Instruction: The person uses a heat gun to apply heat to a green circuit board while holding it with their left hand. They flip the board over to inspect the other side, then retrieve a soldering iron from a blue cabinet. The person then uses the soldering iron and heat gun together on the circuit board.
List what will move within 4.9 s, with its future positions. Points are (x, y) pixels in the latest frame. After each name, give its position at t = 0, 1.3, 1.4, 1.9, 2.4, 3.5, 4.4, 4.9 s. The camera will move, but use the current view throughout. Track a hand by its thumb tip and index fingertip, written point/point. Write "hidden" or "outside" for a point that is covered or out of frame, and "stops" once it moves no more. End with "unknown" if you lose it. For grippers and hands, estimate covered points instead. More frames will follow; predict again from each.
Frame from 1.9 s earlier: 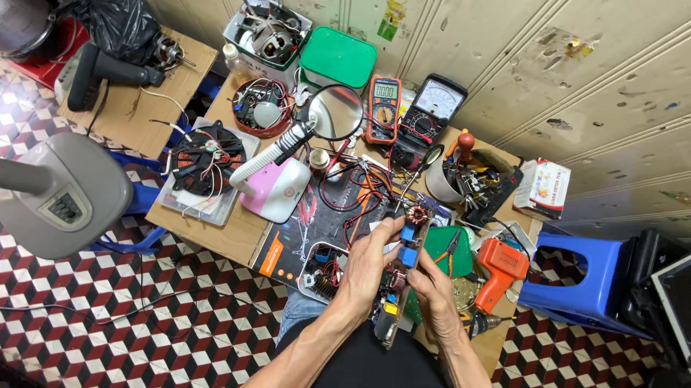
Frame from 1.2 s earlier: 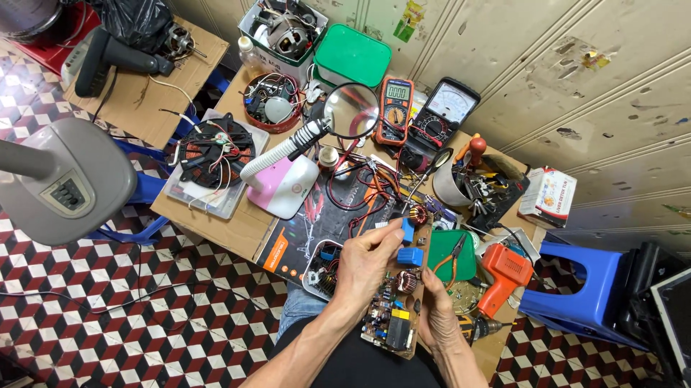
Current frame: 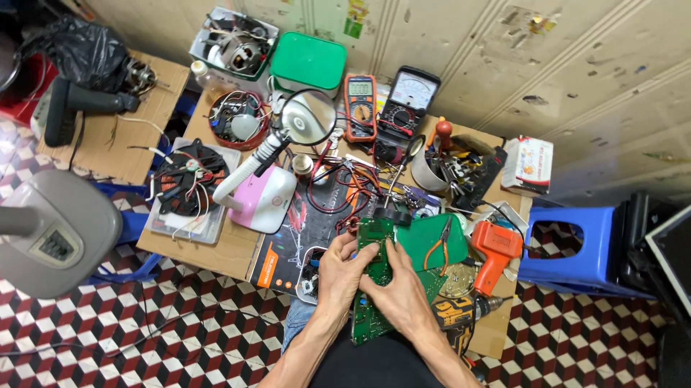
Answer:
large green circuit board: (374, 276) (360, 284) (360, 281) (357, 284) stops
orange soldering gun: (497, 247) (517, 265) (551, 281) (435, 290) (423, 292) stops
left hand: (374, 247)/(364, 233) (349, 244)/(355, 238) (350, 243)/(352, 237) (342, 249)/(347, 235) stops
right hand: (359, 278)/(393, 238) (501, 283)/(512, 276) (509, 289)/(514, 268) (393, 302)/(399, 303) (383, 304)/(396, 279) (384, 302)/(394, 281) (384, 304)/(394, 284) (385, 304)/(393, 300)

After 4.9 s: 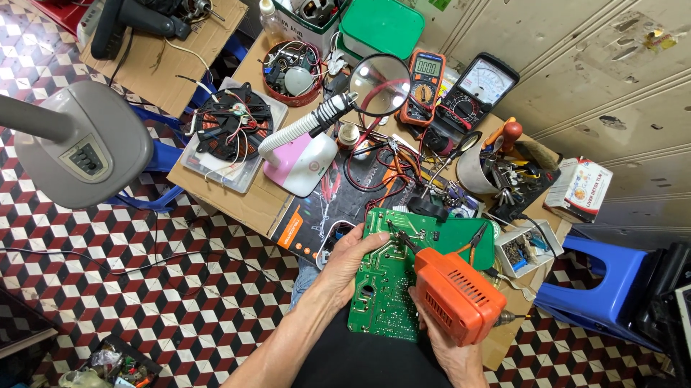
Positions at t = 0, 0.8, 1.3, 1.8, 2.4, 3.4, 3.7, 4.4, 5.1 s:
orange soldering gun: (458, 294) (458, 295) (458, 294) (458, 292) (458, 293) (457, 293) (458, 291) (470, 293) (582, 319)
left hand: (386, 236)/(389, 223) (387, 235)/(391, 222) (386, 235)/(391, 222) (385, 234)/(390, 220) (385, 233)/(389, 222) (384, 232)/(388, 222) (385, 232)/(389, 221) (385, 233)/(390, 223) (374, 235)/(381, 236)
right hand: (415, 300)/(422, 297) (415, 300)/(421, 300) (414, 299)/(420, 300) (414, 297)/(420, 300) (413, 298)/(419, 296) (414, 297)/(419, 295) (414, 296)/(429, 277) (422, 295)/(424, 288) (552, 303)/(550, 305)

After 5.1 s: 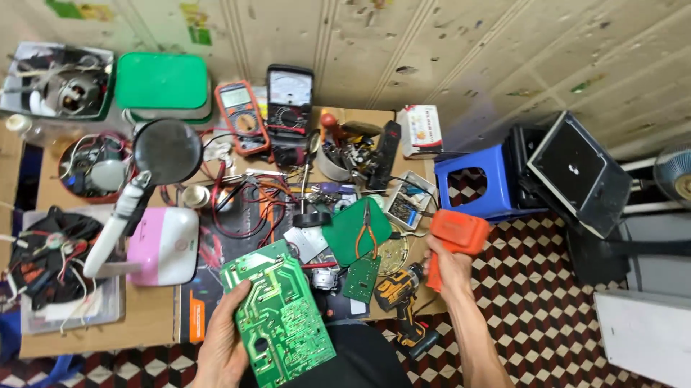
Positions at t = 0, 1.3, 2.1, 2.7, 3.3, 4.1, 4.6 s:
orange soldering gun: (457, 236) (437, 228) (383, 293) (359, 303) (354, 303) stops
left hand: (247, 285)/(260, 278) (241, 285)/(255, 279) (235, 285)/(253, 279) stops
right hand: (432, 238)/(434, 239) (411, 235)/(414, 239) (350, 308)/(357, 283) (329, 328)/(333, 299) (324, 328)/(329, 300) (326, 327)/(330, 298) (320, 326)/(321, 306)

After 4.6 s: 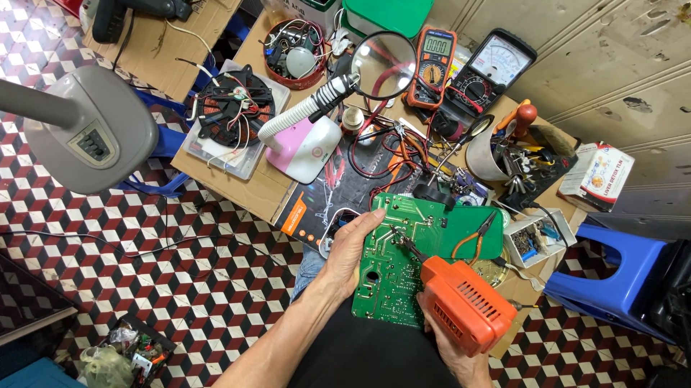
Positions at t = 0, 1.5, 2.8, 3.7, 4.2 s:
orange soldering gun: (466, 303) (469, 281) (469, 281) (473, 280) (488, 289)
right hand: (421, 301)/(431, 284) (423, 282)/(431, 277) (426, 284)/(444, 261) (426, 282)/(443, 264) (442, 286)/(448, 284)

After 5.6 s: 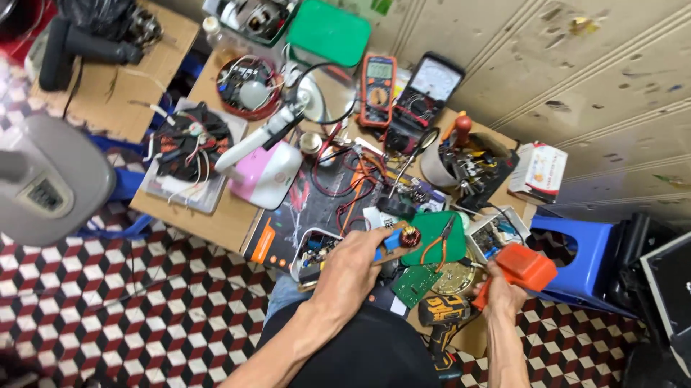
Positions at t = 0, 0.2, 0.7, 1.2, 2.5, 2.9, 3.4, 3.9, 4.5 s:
large green circuit board: (362, 257) (355, 257) (353, 252) (359, 262) (356, 279) stops
orange soldering gun: (523, 269) (530, 273) (501, 293) (451, 291) (439, 285) (438, 286) (432, 290) (435, 289) (440, 282)
left hand: (373, 264)/(389, 230) (365, 263)/(378, 231) (373, 256)/(373, 230) (352, 237)/(356, 221) (351, 250)/(357, 232) (352, 251)/(358, 234) (353, 250)/(359, 233) (353, 250)/(359, 234) (352, 252)/(363, 237)
right hand: (490, 263)/(494, 264) (494, 263)/(501, 264) (457, 287)/(460, 279) (400, 298)/(413, 277) (391, 294)/(411, 267) (391, 296)/(409, 268) (389, 294)/(407, 272) (394, 296)/(412, 271) (397, 294)/(416, 260)

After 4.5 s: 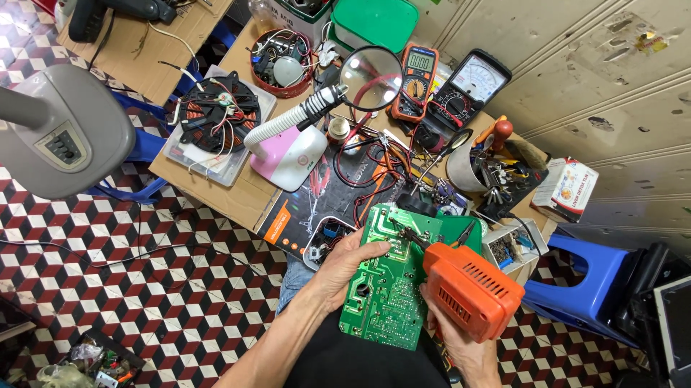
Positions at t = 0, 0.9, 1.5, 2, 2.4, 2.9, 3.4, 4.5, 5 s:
orange soldering gun: (471, 290) (495, 287) (493, 286) (491, 284) (489, 297) (476, 315) (470, 313) stops
right hand: (424, 296)/(447, 264) (448, 292)/(441, 285) (444, 288)/(438, 284) (442, 288)/(437, 284) (436, 300)/(461, 273) (428, 316)/(456, 282) (425, 314)/(450, 284) stops

